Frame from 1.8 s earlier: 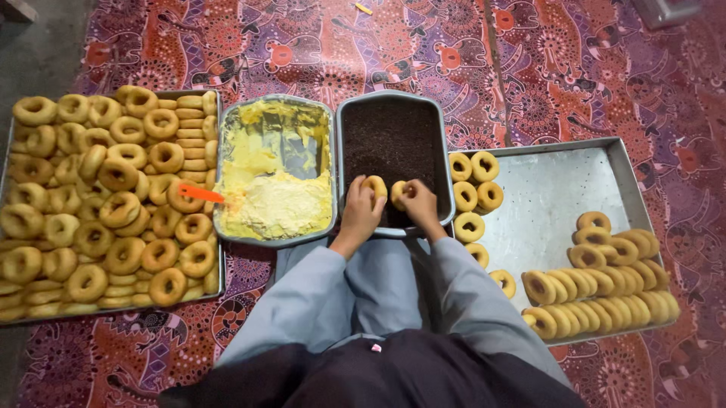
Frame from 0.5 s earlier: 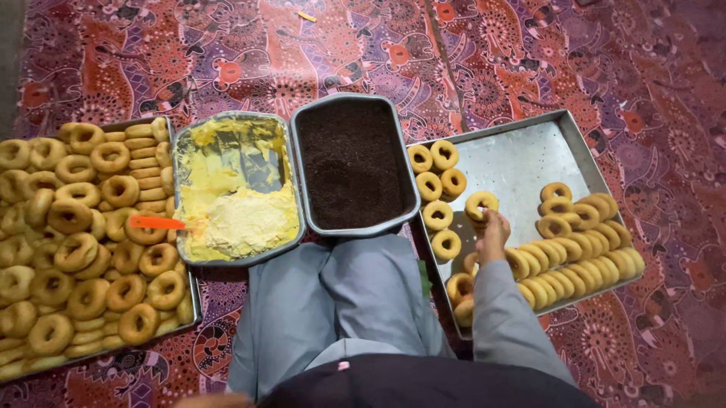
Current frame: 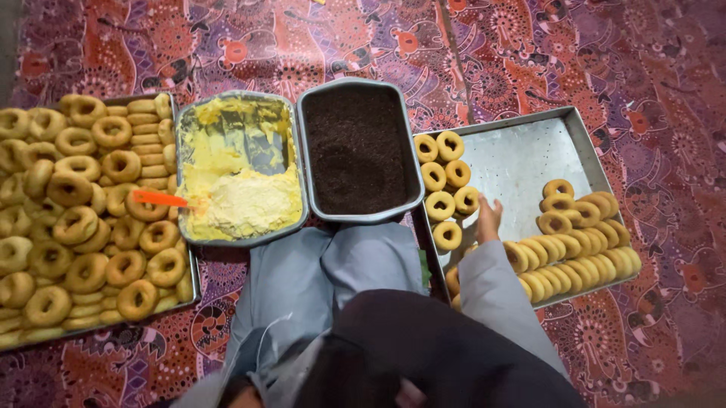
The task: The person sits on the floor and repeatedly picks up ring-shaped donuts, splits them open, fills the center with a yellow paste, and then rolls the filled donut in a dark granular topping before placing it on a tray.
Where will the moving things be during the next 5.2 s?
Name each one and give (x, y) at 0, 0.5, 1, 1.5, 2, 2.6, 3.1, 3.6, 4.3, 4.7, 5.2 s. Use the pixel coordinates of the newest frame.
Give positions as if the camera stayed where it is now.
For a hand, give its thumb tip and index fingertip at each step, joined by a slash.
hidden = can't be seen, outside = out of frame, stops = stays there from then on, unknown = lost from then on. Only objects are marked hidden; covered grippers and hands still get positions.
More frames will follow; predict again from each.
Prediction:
ring donut: hidden (511, 255) (504, 258) (447, 220) (288, 262) (244, 224) (239, 237) (237, 230) (228, 237) (240, 227) (240, 246)
ring donut: hidden hidden hidden (434, 223) (269, 259) (243, 262) (244, 258) (243, 254) (244, 254) (240, 252) (239, 258)
left hand: (296, 351)/(287, 338) (301, 360)/(292, 339) (272, 329)/(258, 304) (352, 277)/(360, 262) (259, 266)/(280, 247) (210, 269)/(234, 253) (217, 260)/(237, 240) (215, 257)/(236, 237) (223, 251)/(237, 234) (213, 258)/(236, 238) (219, 260)/(234, 240)
right hand: (482, 191)/(495, 195) (502, 245)/(523, 239) (507, 255)/(517, 249) (433, 221)/(451, 206) (287, 252)/(288, 235) (251, 241)/(247, 231) (256, 255)/(242, 247) (244, 250)/(240, 237) (243, 255)/(235, 242) (250, 243)/(246, 231) (250, 265)/(237, 252)

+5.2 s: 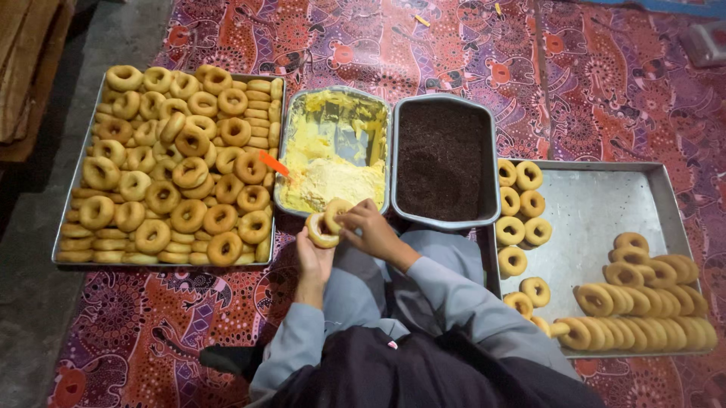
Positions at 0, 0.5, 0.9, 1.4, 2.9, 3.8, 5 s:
ring donut: (338, 215) (354, 188) (339, 214) (379, 199) (437, 172) (546, 254) (538, 261)
ring donut: (321, 230) (330, 226) (324, 226) (362, 213) (424, 186) (537, 262) hidden
left hand: (304, 228)/(320, 213) (310, 228)/(324, 213) (303, 221)/(321, 208) (345, 205)/(364, 195) (413, 173)/(429, 168) (408, 180)/(409, 175) (416, 219)/(421, 219)
right hand: (342, 235)/(334, 220) (350, 203)/(348, 191) (349, 234)/(340, 220) (385, 215)/(380, 200) (454, 179)/(461, 166) (559, 247)/(557, 244) (539, 284)/(545, 272)

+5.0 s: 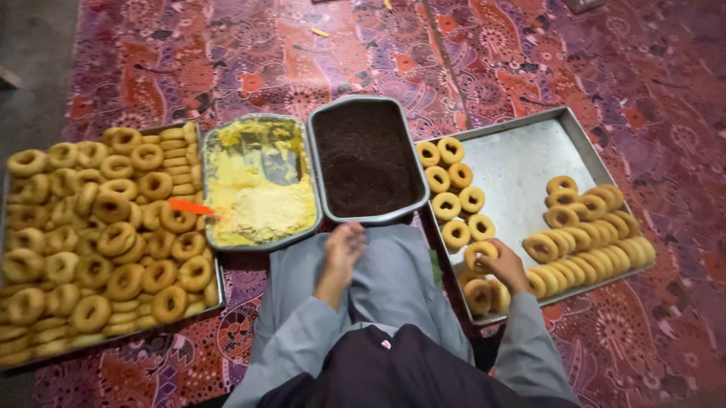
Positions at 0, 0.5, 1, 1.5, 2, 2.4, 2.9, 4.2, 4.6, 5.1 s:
ring donut: (481, 256) (339, 246) (300, 247) (270, 244) (263, 219) (259, 224) (267, 219) (281, 235) (325, 207) (379, 171)
ring donut: (474, 265) (321, 252) (285, 261) (273, 266) (251, 263) (262, 262) (264, 262) (280, 255) (321, 229) (352, 183)
left hand: (347, 226)/(354, 225) (304, 236)/(331, 229) (263, 249)/(286, 234) (256, 264)/(269, 248) (228, 266)/(245, 263) (238, 266)/(255, 253) (249, 270)/(259, 257) (258, 257)/(277, 240) (306, 227)/(321, 216) (356, 189)/(350, 182)
right hand: (477, 256)/(481, 243) (333, 255)/(333, 238) (300, 240)/(305, 231) (274, 254)/(273, 237) (266, 228)/(260, 217) (263, 236)/(255, 225) (265, 233)/(262, 221) (290, 246)/(283, 231) (330, 215)/(330, 203) (392, 171)/(387, 165)

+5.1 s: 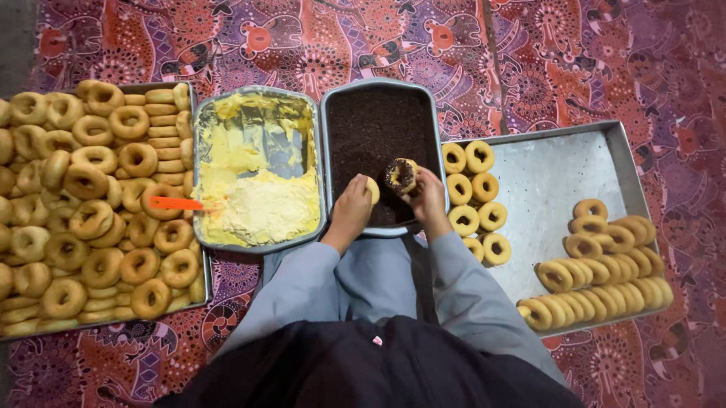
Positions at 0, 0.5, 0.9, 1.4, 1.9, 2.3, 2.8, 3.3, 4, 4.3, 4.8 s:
ring donut: (402, 176) (370, 184) (438, 179) (511, 155) stops
ring donut: (370, 190) (362, 197) (431, 190) hidden hidden hidden hidden hidden hidden hidden hidden
ring donut: hidden hidden hidden hidden hidden (555, 257) (306, 275) (257, 239) (274, 214) (245, 254) (258, 258)
ring donut: hidden hidden hidden hidden hidden hidden (290, 285) (264, 264) (260, 254) (260, 263) (264, 259)
left hand: (374, 198)/(368, 187) (352, 189)/(364, 184) (384, 191)/(388, 184) (349, 209)/(352, 200) (352, 215)/(357, 204) (356, 242)/(367, 230) (268, 266)/(294, 247) (240, 263)/(255, 249) (239, 260)/(252, 242) (240, 262)/(252, 244) (246, 259)/(258, 240)
right hand: (415, 178)/(411, 169) (375, 202)/(376, 190) (450, 187)/(448, 184) (516, 155)/(515, 155) (531, 249)/(568, 227) (540, 250)/(559, 247) (297, 279)/(286, 255) (264, 248)/(266, 234) (271, 232)/(269, 217) (256, 274)/(252, 259) (267, 275)/(264, 260)

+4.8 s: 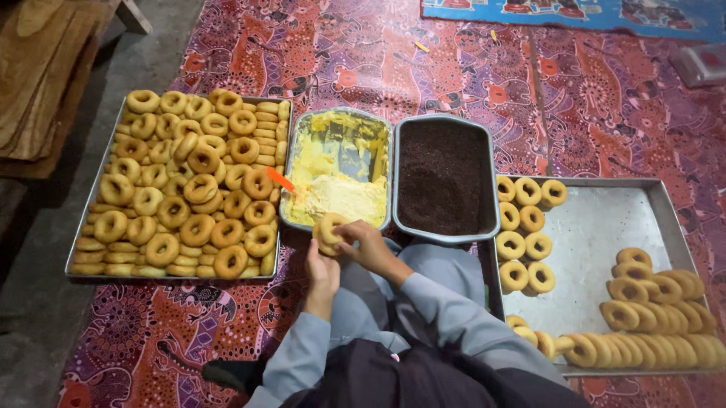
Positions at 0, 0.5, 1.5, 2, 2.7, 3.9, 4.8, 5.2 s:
ring donut: (332, 229) (349, 219) (349, 215) (360, 200) (357, 205) (449, 201) (458, 197) (577, 224)
ring donut: (326, 244) (338, 233) (327, 230) (323, 229) (327, 230) (424, 191) (456, 203) hidden
left hand: (312, 241)/(323, 227) (334, 237)/(338, 225) (314, 238)/(321, 229) (308, 238)/(318, 223) (312, 235)/(322, 222) (422, 194)/(423, 190) (438, 199)/(446, 199) (420, 199)/(411, 186)
right hand: (337, 246)/(337, 232) (352, 237)/(354, 222) (347, 231)/(348, 215) (353, 209)/(350, 197) (354, 210)/(355, 199) (469, 196)/(464, 187) (480, 196)/(466, 195) (593, 219)/(593, 221)

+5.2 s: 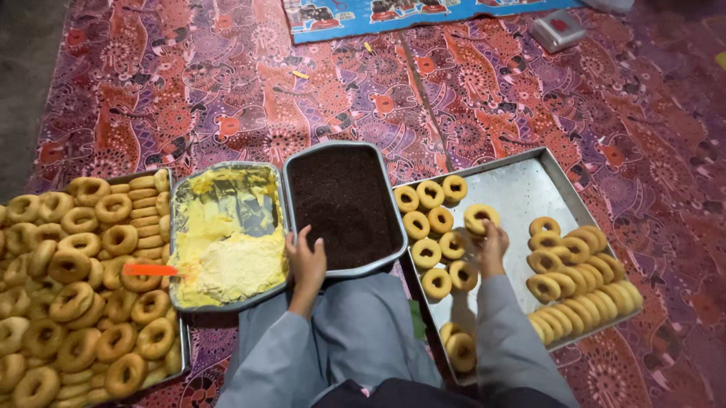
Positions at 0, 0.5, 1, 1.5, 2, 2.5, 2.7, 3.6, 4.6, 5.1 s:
ring donut: (481, 219) (476, 219) (460, 211) stops
ring donut: hidden hidden hidden hidden (501, 339) (327, 306) (288, 299) (201, 269) (219, 276) (201, 281)
ring donut: hidden hidden hidden hidden hidden (314, 309) (280, 312) (208, 301) stops
left hand: (319, 241)/(307, 229) (288, 245)/(284, 234) (284, 248)/(281, 236) (270, 261)/(267, 247) (265, 284)/(264, 269) (306, 283)/(318, 271) (264, 293)/(283, 277) (174, 313)/(203, 289) (175, 314)/(194, 291) (179, 313)/(194, 289)
right hand: (487, 216)/(489, 217) (481, 212)/(486, 213) (464, 204)/(481, 209) (502, 321)/(520, 324) (497, 334)/(498, 323) (316, 320)/(319, 292) (284, 293)/(287, 280) (209, 280)/(203, 267) (221, 280)/(217, 266) (206, 294)/(202, 281)

